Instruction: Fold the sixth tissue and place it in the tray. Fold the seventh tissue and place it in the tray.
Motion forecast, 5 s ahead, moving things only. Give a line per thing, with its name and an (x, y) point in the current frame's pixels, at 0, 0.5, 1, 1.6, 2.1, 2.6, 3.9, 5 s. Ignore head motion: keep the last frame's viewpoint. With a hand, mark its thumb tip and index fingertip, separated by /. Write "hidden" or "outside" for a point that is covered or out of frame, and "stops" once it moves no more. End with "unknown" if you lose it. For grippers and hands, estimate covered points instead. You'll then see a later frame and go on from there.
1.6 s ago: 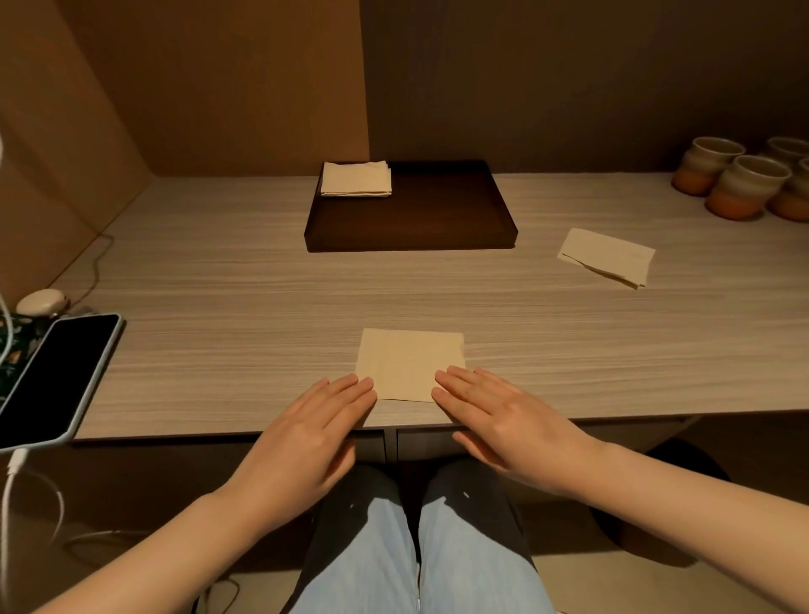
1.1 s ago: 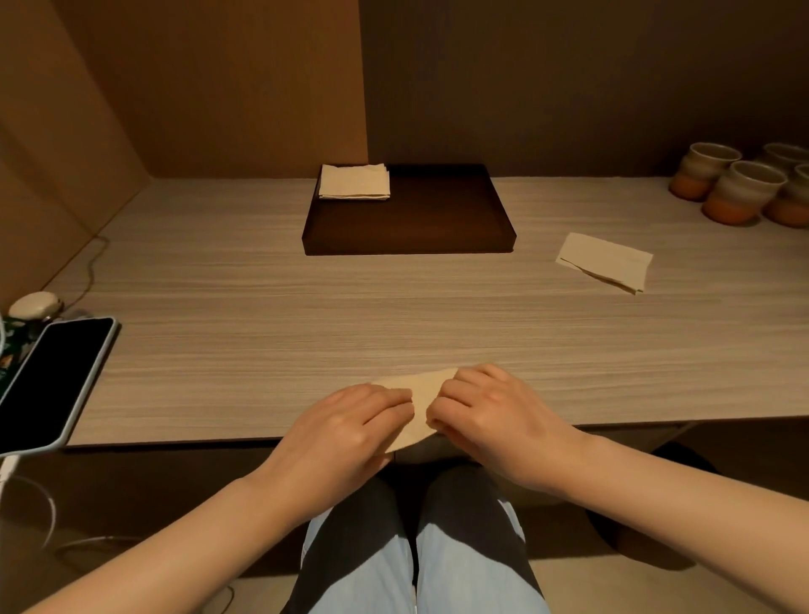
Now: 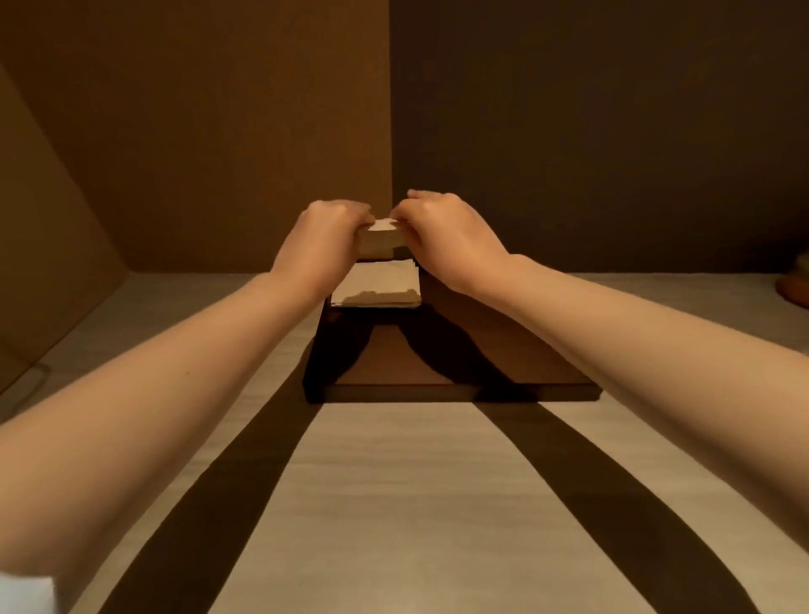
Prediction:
beige paper tissue: (382, 232) (379, 281) stops
beige paper tissue: (712, 394) (712, 394) (712, 394) (712, 394) (712, 394) (712, 394) hidden (681, 396)
left hand: (349, 226)/(371, 213) (358, 298)/(358, 313) (351, 303)/(348, 318) (357, 298)/(354, 309) (358, 298)/(351, 308) (364, 298)/(352, 299) (447, 308)/(454, 289) (723, 451)/(726, 430)
right hand: (417, 230)/(398, 222) (411, 302)/(409, 313) (393, 300)/(386, 289) (415, 314)/(387, 289) (414, 312)/(396, 308) (401, 306)/(399, 275) (520, 317)/(507, 288) (775, 458)/(770, 458)

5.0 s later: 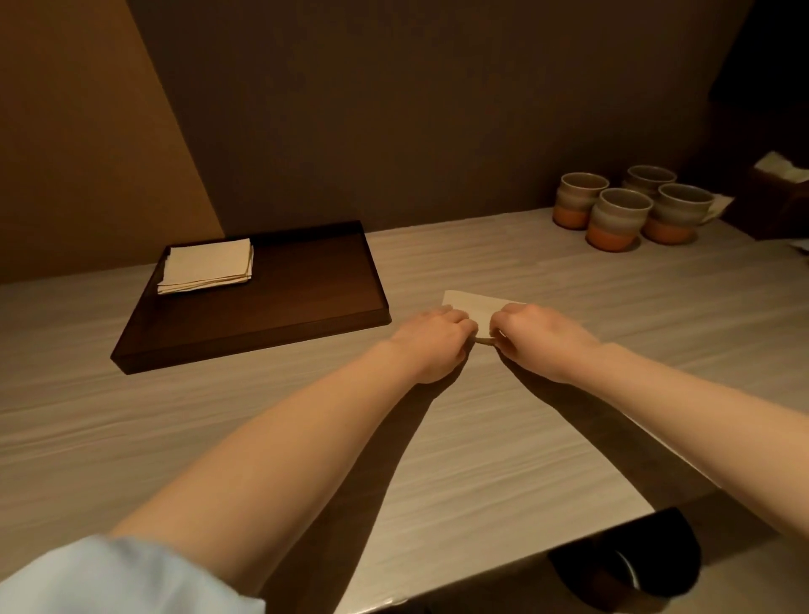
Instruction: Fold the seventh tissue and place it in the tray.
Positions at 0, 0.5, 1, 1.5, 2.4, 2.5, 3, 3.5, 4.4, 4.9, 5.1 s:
beige paper tissue: (483, 314) (447, 376) (298, 464) (260, 520) (261, 479) (261, 479) (266, 481) (262, 484) (233, 496) (222, 601) (229, 591)
left hand: (465, 339)/(475, 325) (422, 353)/(410, 369) (240, 395)/(262, 407) (189, 465)/(206, 437) (176, 426)/(190, 407) (153, 425)/(166, 405) (184, 427)/(193, 407) (173, 445)/(179, 410) (148, 542)/(186, 460) outside/(180, 587) outside/(181, 588)
right hand: (495, 335)/(498, 337) (452, 326)/(448, 328) (308, 393)/(309, 388) (246, 475)/(248, 447) (271, 406)/(277, 396) (268, 407)/(276, 388) (270, 406)/(275, 397) (271, 404)/(276, 399) (276, 404)/(265, 375) outside/(241, 571) outside/(239, 583)

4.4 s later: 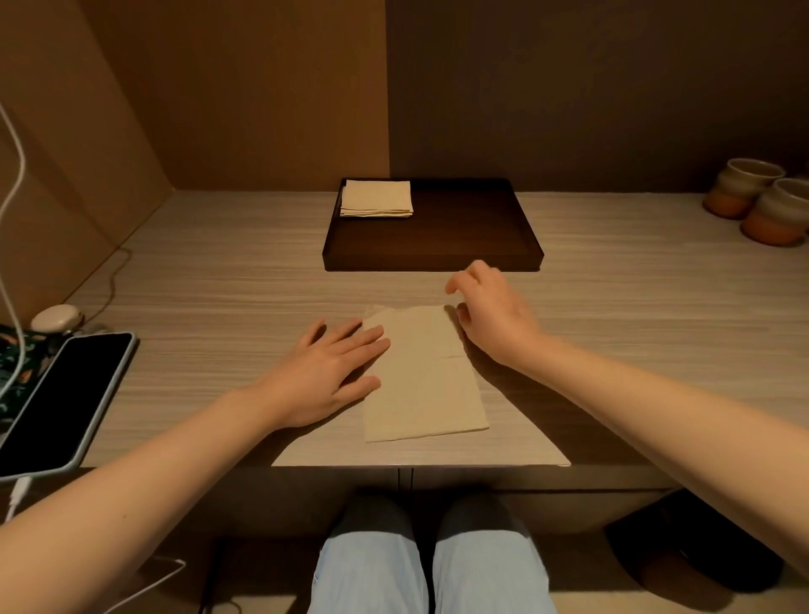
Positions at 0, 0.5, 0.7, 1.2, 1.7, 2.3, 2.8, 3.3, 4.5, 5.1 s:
beige paper tissue: (421, 371) (432, 431) (432, 429) (434, 434) (426, 386) (422, 389) (420, 385) (419, 387) (411, 393) (413, 391)
left hand: (381, 378)/(390, 336) (388, 486)/(411, 410) (380, 482)/(406, 413) (385, 465)/(384, 434) (384, 396)/(372, 423) (381, 401)/(369, 426) (407, 434)/(452, 393) (434, 450)/(448, 394) (386, 490)/(410, 409) (351, 475)/(368, 390)
right hand: (456, 311)/(449, 287) (491, 457)/(445, 414) (503, 474)/(445, 421) (487, 450)/(467, 429) (472, 382)/(491, 406) (465, 385)/(483, 401) (456, 367)/(473, 383) (457, 365)/(464, 337) (424, 476)/(416, 386) (426, 483)/(423, 388)

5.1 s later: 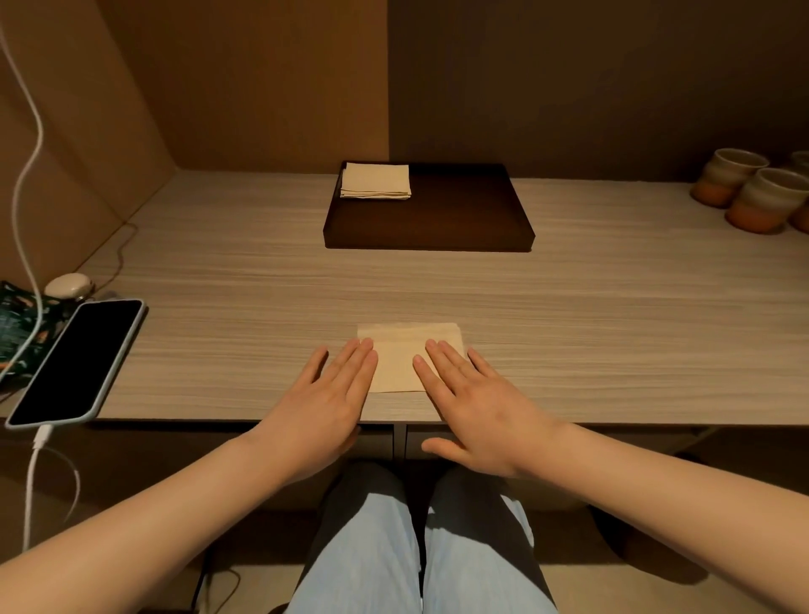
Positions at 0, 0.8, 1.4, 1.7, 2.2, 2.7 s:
beige paper tissue: (407, 357) (413, 346) (389, 168) (381, 146) (375, 179) (376, 179)
left hand: (348, 433)/(364, 356) (363, 367)/(395, 339) (360, 181)/(380, 162) (353, 168)/(369, 150) (352, 191)/(349, 196) (364, 177)/(359, 187)
right hand: (418, 438)/(416, 353) (450, 343)/(426, 340) (416, 170)/(394, 158) (421, 170)/(396, 148) (403, 188)/(385, 175) (393, 195)/(387, 186)

